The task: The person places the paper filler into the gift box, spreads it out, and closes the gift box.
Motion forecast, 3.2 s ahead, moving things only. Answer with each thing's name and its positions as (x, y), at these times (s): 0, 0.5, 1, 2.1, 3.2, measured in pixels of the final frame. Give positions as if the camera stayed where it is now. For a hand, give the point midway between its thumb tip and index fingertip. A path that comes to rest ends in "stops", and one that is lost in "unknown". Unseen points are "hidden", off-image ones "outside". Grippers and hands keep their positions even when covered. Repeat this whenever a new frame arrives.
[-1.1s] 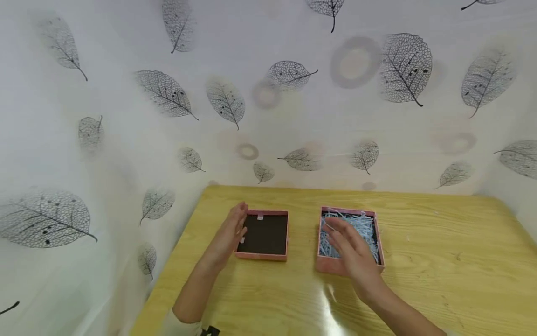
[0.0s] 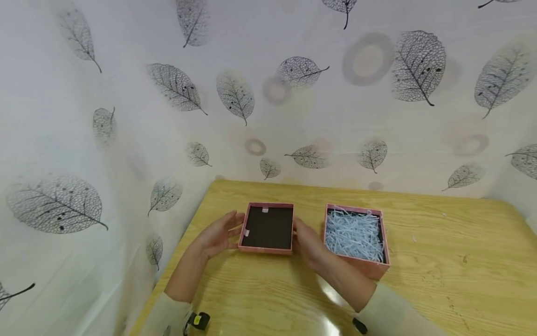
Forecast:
pink gift box lid: (268, 228) (289, 214) (343, 215) (362, 217) (374, 216)
left hand: (240, 214) (258, 205) (307, 206) (329, 214) (329, 212)
right hand: (288, 218) (316, 205) (379, 208) (396, 212) (416, 214)

